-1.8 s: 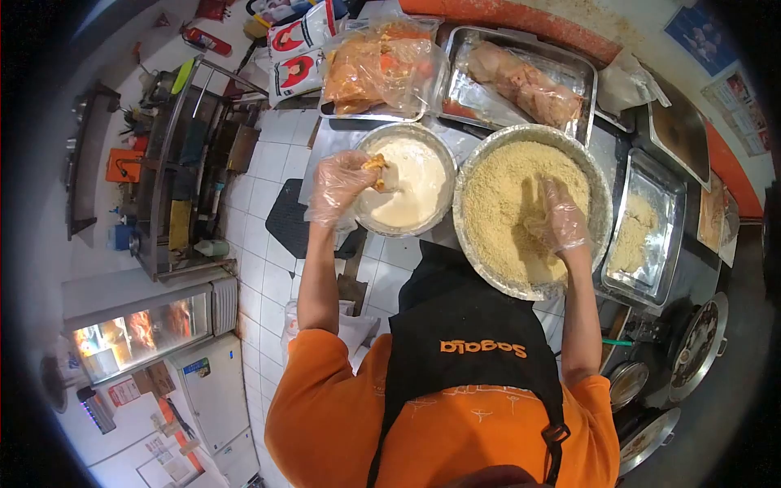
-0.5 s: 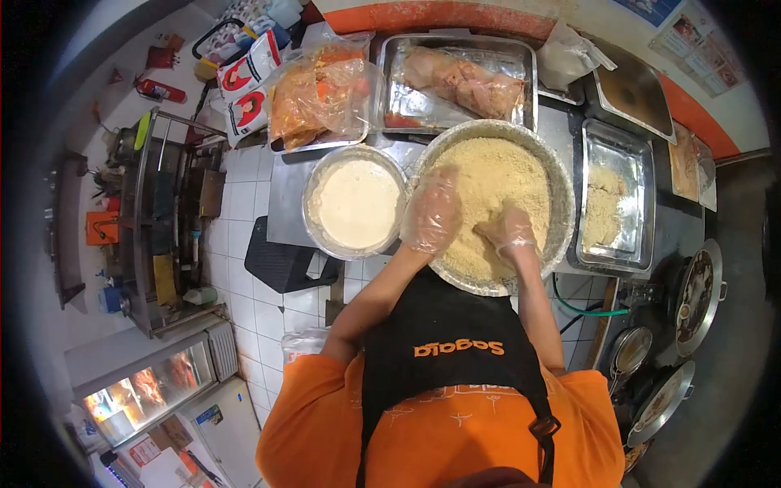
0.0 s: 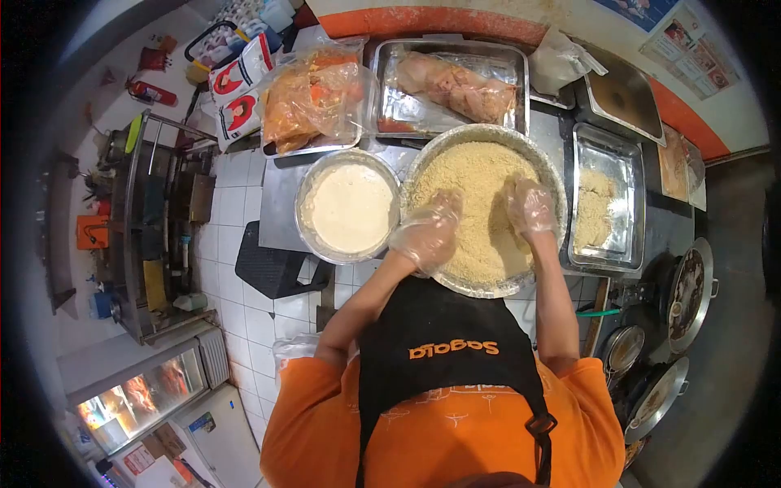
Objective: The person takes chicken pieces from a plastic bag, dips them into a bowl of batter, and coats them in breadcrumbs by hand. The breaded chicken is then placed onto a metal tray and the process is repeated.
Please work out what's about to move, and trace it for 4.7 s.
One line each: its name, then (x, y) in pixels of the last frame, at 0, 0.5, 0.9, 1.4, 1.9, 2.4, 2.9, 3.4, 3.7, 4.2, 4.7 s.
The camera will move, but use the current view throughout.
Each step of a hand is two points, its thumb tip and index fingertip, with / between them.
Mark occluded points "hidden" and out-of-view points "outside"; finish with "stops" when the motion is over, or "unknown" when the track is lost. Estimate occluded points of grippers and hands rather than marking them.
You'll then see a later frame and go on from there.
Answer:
chicken piece: hidden (485, 187) (478, 201) (495, 195) (511, 188) (596, 240) stops
left hand: (452, 227)/(459, 197) (434, 209)/(442, 172) (447, 216)/(462, 181) (450, 225)/(460, 194) (436, 229)/(453, 193) (377, 229)/(381, 181) (301, 95)/(304, 72) (326, 91)/(324, 82) (311, 95)/(307, 86) (306, 94)/(301, 87) (304, 90)/(300, 87)
right hand: (504, 191)/(508, 182) (491, 202)/(505, 173) (478, 231)/(497, 222) (500, 199)/(506, 178) (523, 178)/(520, 176) (610, 234)/(602, 230) (612, 242)/(620, 239) (610, 275)/(615, 273) (604, 269)/(607, 266) (601, 259)/(605, 253) (593, 286)/(598, 280)

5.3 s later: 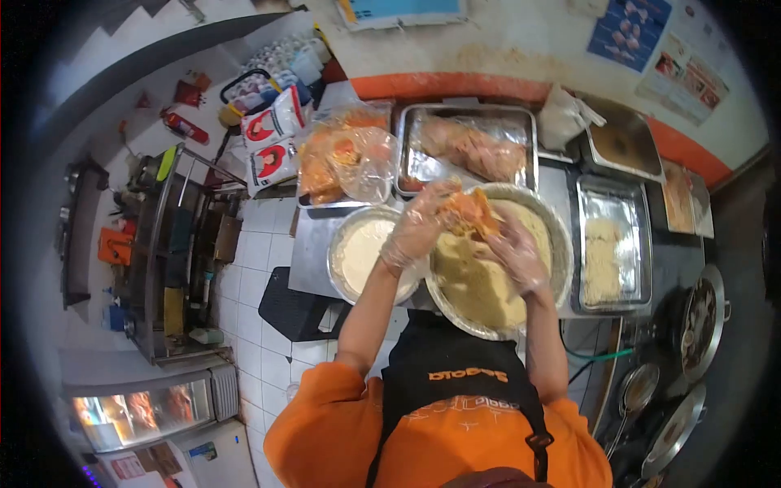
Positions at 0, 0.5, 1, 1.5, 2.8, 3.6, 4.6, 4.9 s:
chicken piece: (470, 212) (438, 245) (387, 251) (373, 256) (488, 247) hidden (490, 258) (495, 260)
left hand: (453, 214)/(451, 187) (418, 247)/(413, 233) (388, 258)/(385, 252) (370, 252)/(357, 249) (472, 248)/(458, 245) (474, 278)/(481, 251) (461, 274)/(475, 238) (468, 288)/(473, 260)
right hand: (499, 230)/(497, 214) (453, 245)/(455, 231) (491, 247)/(493, 241) (475, 273)/(481, 219) (508, 279)/(526, 264) (509, 260)/(508, 238) (492, 284)/(507, 273) (496, 277)/(507, 262)

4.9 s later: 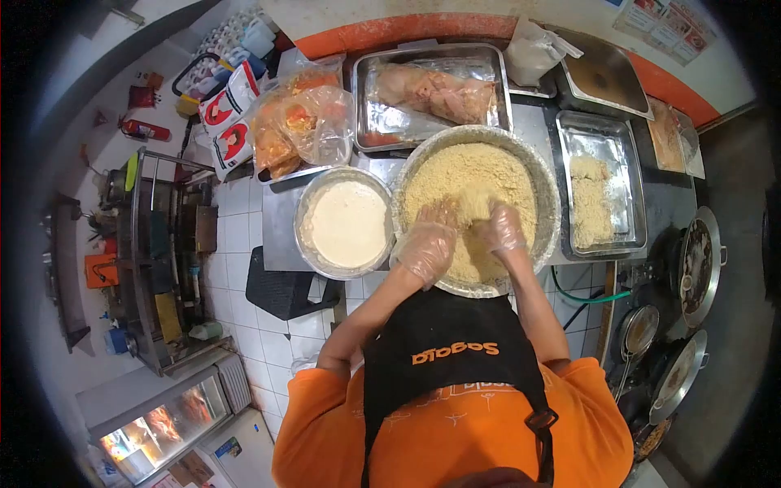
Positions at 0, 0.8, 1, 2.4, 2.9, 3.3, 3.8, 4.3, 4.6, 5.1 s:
chicken piece: (473, 210) (486, 182) (533, 166) (591, 211) stops
chicken piece: hidden hidden hidden hidden (367, 152) (413, 206) (377, 216) (359, 233) (349, 226) (316, 219)
left hand: (446, 244)/(449, 212) (409, 251)/(418, 223) (398, 256)/(403, 226) (287, 120)/(290, 112) (345, 145)/(347, 140) (398, 217)/(395, 191) (351, 225)/(352, 209) (367, 233)/(358, 233) (341, 217)/(334, 220) (311, 214)/(308, 212)
right hand: (476, 229)/(486, 211) (497, 178)/(495, 173) (556, 161)/(548, 159) (618, 260)/(620, 254) (515, 203)/(516, 180) (423, 190)/(417, 186) (404, 206)/(404, 190) (477, 192)/(476, 181) (468, 192)/(477, 166) (473, 228)/(466, 178)

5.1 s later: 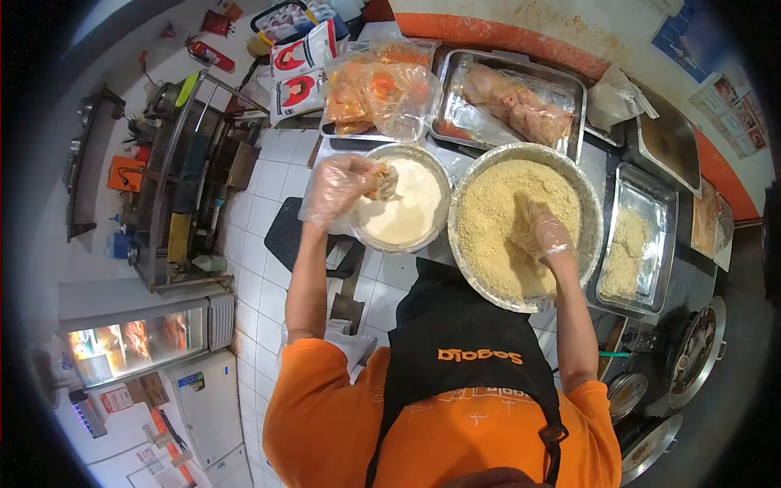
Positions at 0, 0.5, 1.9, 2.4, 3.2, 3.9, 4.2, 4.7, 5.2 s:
chicken piece: (381, 182) (392, 192) hidden (535, 219) (533, 223) (531, 226) (548, 207) (619, 265) (622, 271)
left hand: (378, 175)/(375, 173) (390, 182)/(381, 182) (502, 231)/(514, 206) (480, 211)/(499, 184) (494, 237)/(510, 204) (474, 235)/(500, 211) (458, 231)/(478, 197) (386, 224)/(396, 185) (387, 77)/(394, 63)
right hand: (518, 242)/(526, 193) (490, 246)/(505, 190) (533, 218)/(534, 191) (531, 205)/(541, 201) (507, 255)/(527, 240) (525, 210)/(537, 206) (572, 199)/(568, 199) (637, 255)/(633, 256) (643, 278)/(646, 273)

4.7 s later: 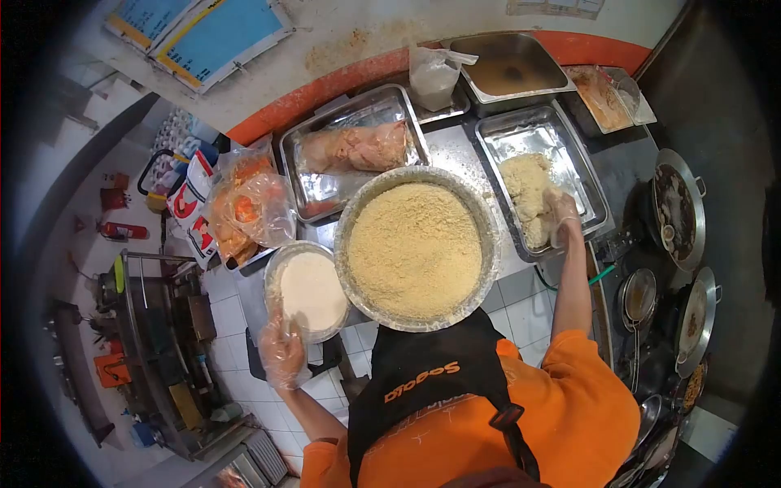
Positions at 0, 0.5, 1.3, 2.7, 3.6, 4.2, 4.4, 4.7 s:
chicken piece: hidden hidden hidden hidden (319, 277) (314, 286) (295, 285) (316, 296)
left hand: (290, 328)/(278, 296) (231, 212)/(230, 195) (255, 210)/(250, 202) (214, 217)/(207, 215) (302, 284)/(297, 272) (301, 295)/(295, 284) (300, 293)/(294, 282) (316, 294)/(314, 291)
right hand: (547, 189)/(545, 191) (562, 206)/(564, 198) (566, 265)/(569, 256) (549, 260)/(548, 256) (329, 280)/(334, 269) (327, 280)/(326, 258) (348, 266)/(348, 249) (385, 241)/(385, 230)

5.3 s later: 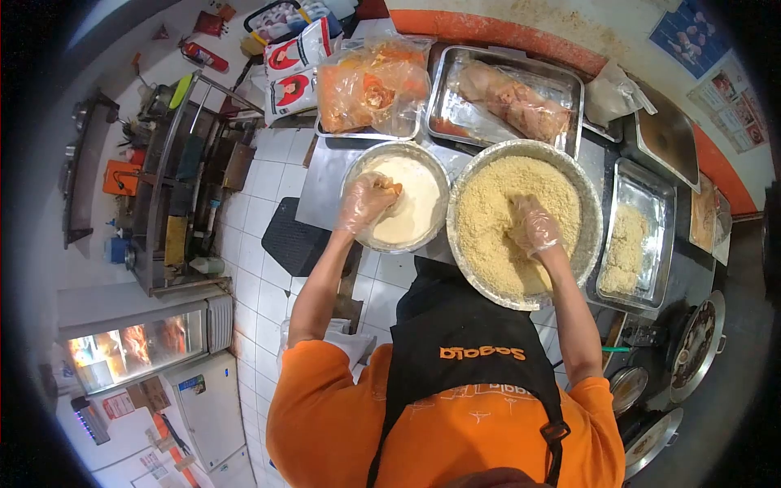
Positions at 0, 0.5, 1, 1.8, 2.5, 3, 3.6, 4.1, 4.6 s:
chicken piece: (390, 192) (394, 184) (519, 200) (519, 206) (519, 212) (524, 225) (533, 226) (585, 215) (628, 245)
left hand: (397, 192)/(385, 189) (405, 186)/(397, 175) (506, 209)/(494, 196) (492, 238)/(499, 211) (484, 220)/(489, 192) (507, 241)/(510, 226) (485, 228)/(498, 210) (472, 230)/(485, 203) (441, 199)/(451, 164)
right hand: (508, 236)/(514, 196) (497, 237)/(502, 203) (534, 239)/(552, 224) (531, 215)/(524, 187) (531, 223)/(550, 204) (521, 246)/(537, 237) (528, 212)/(545, 215) (609, 215)/(601, 212) (644, 246)/(648, 247)

